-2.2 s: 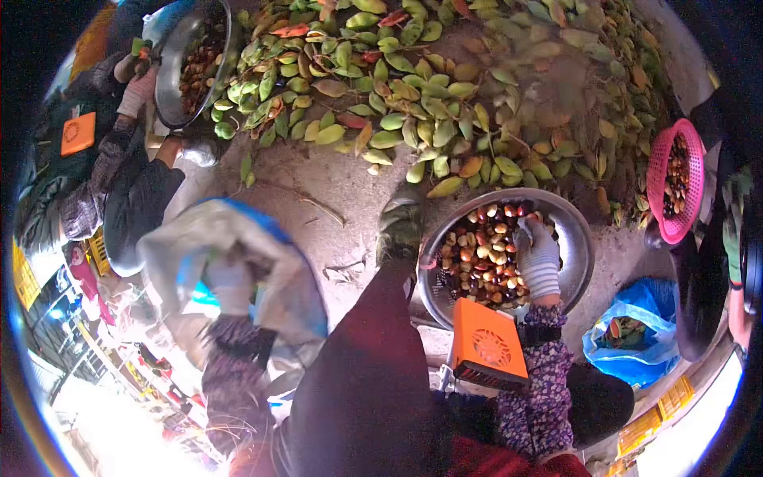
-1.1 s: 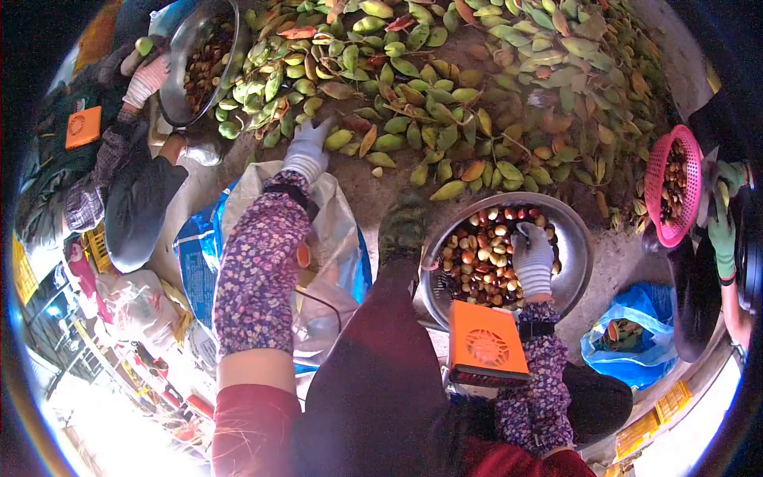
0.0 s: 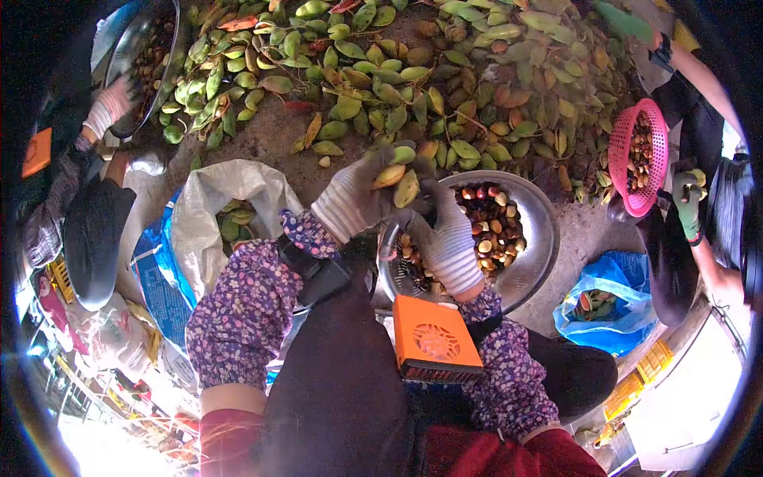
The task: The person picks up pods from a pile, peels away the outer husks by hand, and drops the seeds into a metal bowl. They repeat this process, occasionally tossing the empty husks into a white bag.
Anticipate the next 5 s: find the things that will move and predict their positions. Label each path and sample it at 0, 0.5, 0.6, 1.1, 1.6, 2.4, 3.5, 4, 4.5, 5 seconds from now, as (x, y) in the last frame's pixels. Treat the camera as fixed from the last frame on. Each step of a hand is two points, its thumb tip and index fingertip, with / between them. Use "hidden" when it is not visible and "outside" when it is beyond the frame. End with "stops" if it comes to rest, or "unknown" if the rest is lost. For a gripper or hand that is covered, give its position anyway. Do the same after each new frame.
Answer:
yellow-green pod: (407, 188) (449, 185) (443, 189) (437, 184) (440, 181) (446, 177) (417, 194) (415, 204) (413, 215) (411, 225)
orange-yellow pod: (389, 176) (387, 199) hidden hidden hidden hidden (469, 187) (455, 186) (439, 202) (430, 202)
small green pod: (402, 155) (407, 194) hidden hidden hidden (428, 152) hidden hidden hidden hidden
left hand: (386, 154)/(412, 151) (408, 182)/(414, 166) (421, 186)/(425, 176) (430, 197)/(430, 185) (442, 212)/(451, 184) (428, 163)/(444, 156) (426, 172)/(425, 165) (444, 196)/(443, 178) (431, 216)/(435, 193) (423, 196)/(426, 184)
right hand: (408, 211)/(420, 187) (438, 201)/(455, 185) (437, 206)/(453, 188) (441, 193)/(439, 190) (453, 194)/(449, 182) (423, 195)/(435, 178) (473, 194)/(462, 200) (466, 187)/(456, 191) (450, 198)/(446, 202) (441, 207)/(438, 201)

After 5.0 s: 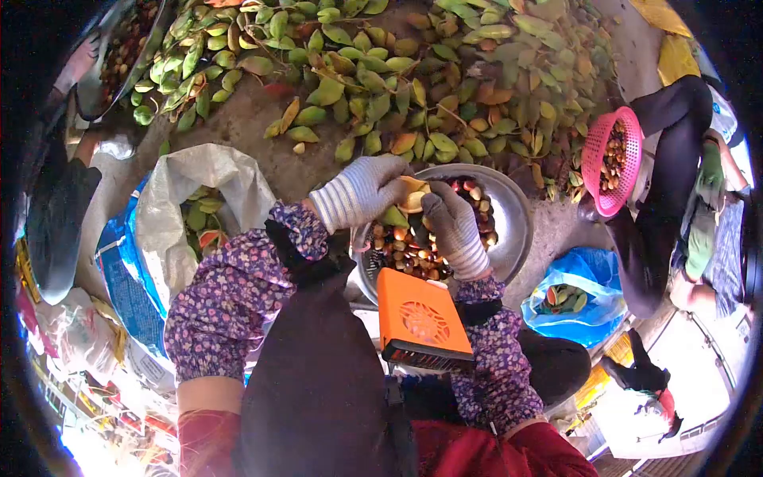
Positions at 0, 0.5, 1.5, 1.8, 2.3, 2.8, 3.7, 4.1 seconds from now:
narrow yellow pod: (288, 114) (288, 114) hidden hidden (320, 167) (353, 227) hidden hidden
small green pod: (302, 134) (302, 134) (302, 134) (302, 134) (308, 147) (386, 188) hidden hidden
pale seed: (299, 148) (299, 148) hidden hidden (295, 193) (325, 230) hidden hidden
left hand: (406, 186)/(409, 174) (404, 211)/(398, 198) (303, 159)/(292, 112) (287, 141)/(277, 110) (304, 186)/(311, 158) (352, 216)/(371, 214) (234, 252)/(230, 230) (279, 95)/(272, 76)
right hand: (424, 198)/(420, 192) (401, 216)/(401, 189) (448, 202)/(456, 192) (446, 204)/(454, 195) (448, 189)/(452, 176) (382, 198)/(381, 197) (407, 187)/(396, 185) (420, 181)/(411, 184)

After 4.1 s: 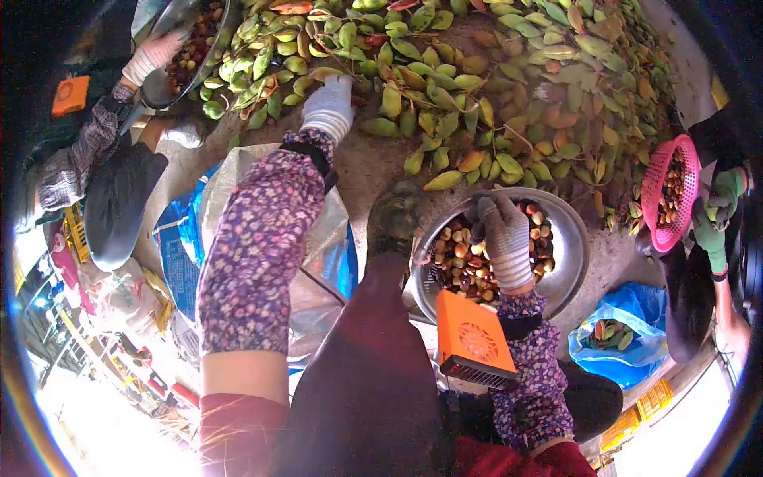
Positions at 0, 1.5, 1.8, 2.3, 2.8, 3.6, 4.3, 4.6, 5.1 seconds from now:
red pod: hidden (473, 189) (477, 189) (483, 189) (470, 205) (461, 212) (453, 217) (443, 209) hidden
large green pod: (379, 126) (379, 126) (379, 126) (379, 126) (379, 126) (379, 126) (379, 126) (379, 126) (398, 149)
left hand: (350, 104)/(343, 85) (472, 198)/(478, 180) (471, 196)/(475, 186) (469, 192)/(472, 185) (460, 182)/(462, 189) (461, 226)/(446, 222) (457, 228)/(446, 208) (441, 202)/(437, 186) (384, 145)/(377, 116)
right hand: (483, 201)/(475, 203) (487, 180)/(480, 189) (495, 184)/(483, 184) (498, 188)/(484, 188) (472, 217)/(478, 196) (451, 241)/(455, 219) (455, 240)/(469, 204) (475, 210)/(478, 194) (519, 215)/(513, 218)

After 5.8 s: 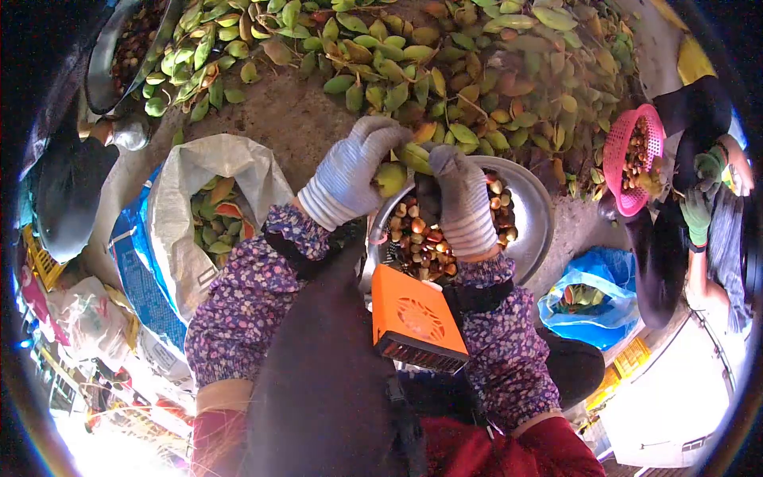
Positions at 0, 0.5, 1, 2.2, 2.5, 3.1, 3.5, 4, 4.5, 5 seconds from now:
large green pod: (390, 178) (391, 169) (398, 161) (395, 147) (411, 157) (398, 164) (383, 184) (390, 179) (307, 185) hidden
left hand: (406, 173)/(406, 135) (400, 170)/(409, 153) (406, 161)/(417, 133) (403, 165)/(405, 161) (409, 170)/(411, 154) (391, 192)/(386, 188) (381, 202)/(376, 193) (381, 204)/(374, 179) (316, 205)/(300, 183) (365, 154)/(350, 135)
right hand: (430, 161)/(422, 154) (424, 172)/(419, 164) (429, 168)/(424, 167) (415, 167)/(412, 160) (444, 149)/(424, 169) (417, 198)/(407, 169) (404, 211)/(398, 180) (388, 200)/(386, 187) (412, 191)/(403, 190) (460, 193)/(457, 181)

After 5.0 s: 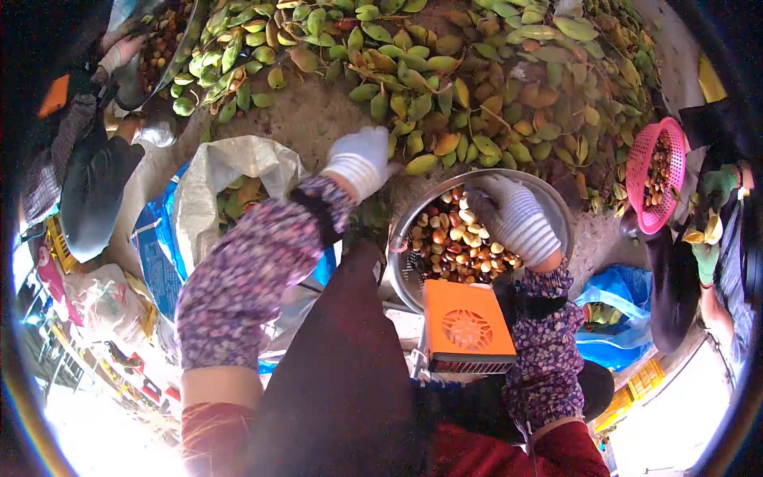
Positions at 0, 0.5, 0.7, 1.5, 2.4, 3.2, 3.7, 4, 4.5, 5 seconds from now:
green-orange pod: (394, 157) (404, 166) (411, 165) (411, 184) (374, 137) (384, 177) (392, 171) hidden hidden hidden
green pod: (364, 92) (364, 92) (364, 92) (364, 92) (364, 92) (420, 145) (477, 158) (458, 156) (464, 163) (449, 180)
left hand: (388, 164)/(374, 144) (402, 179)/(408, 153) (404, 179)/(411, 148) (400, 171)/(400, 172) (372, 112)/(361, 116) (402, 135)/(411, 140) (422, 153)/(427, 135) (455, 165)/(452, 153) (449, 170)/(443, 161) (435, 163)/(438, 162)
right hand: (479, 206)/(477, 194) (426, 179)/(416, 170) (426, 170)/(423, 165) (406, 186)/(418, 168) (466, 190)/(459, 177) (441, 180)/(464, 130) (513, 144)/(475, 146) (478, 147)/(461, 153) (466, 159)/(470, 153) (444, 189)/(448, 157)

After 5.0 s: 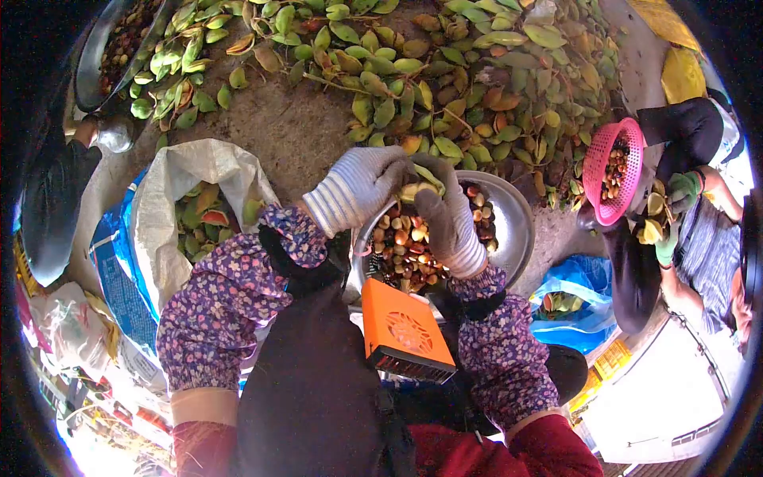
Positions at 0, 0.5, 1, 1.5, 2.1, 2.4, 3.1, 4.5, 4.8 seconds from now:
green pod: (421, 184) (409, 166) (406, 165) (404, 164) (375, 149) (404, 185) (377, 186) hidden hidden
slender green pod: hidden hidden hidden hidden (422, 169) (432, 170) (429, 169) (397, 187) (406, 180)
left hand: (405, 167)/(406, 165) (394, 144)/(389, 149) (395, 157)/(389, 163) (389, 149)/(389, 153) (366, 151)/(382, 144) (408, 181)/(419, 151) (386, 147)/(406, 145) (411, 203)/(404, 188) (408, 192)/(391, 183)
right hand: (415, 193)/(418, 161) (417, 193)/(431, 155) (401, 204)/(406, 171) (405, 194)/(407, 179) (446, 164)/(420, 172) (446, 166)/(434, 176) (451, 159)/(438, 167) (423, 186)/(416, 191) (420, 185)/(414, 184)

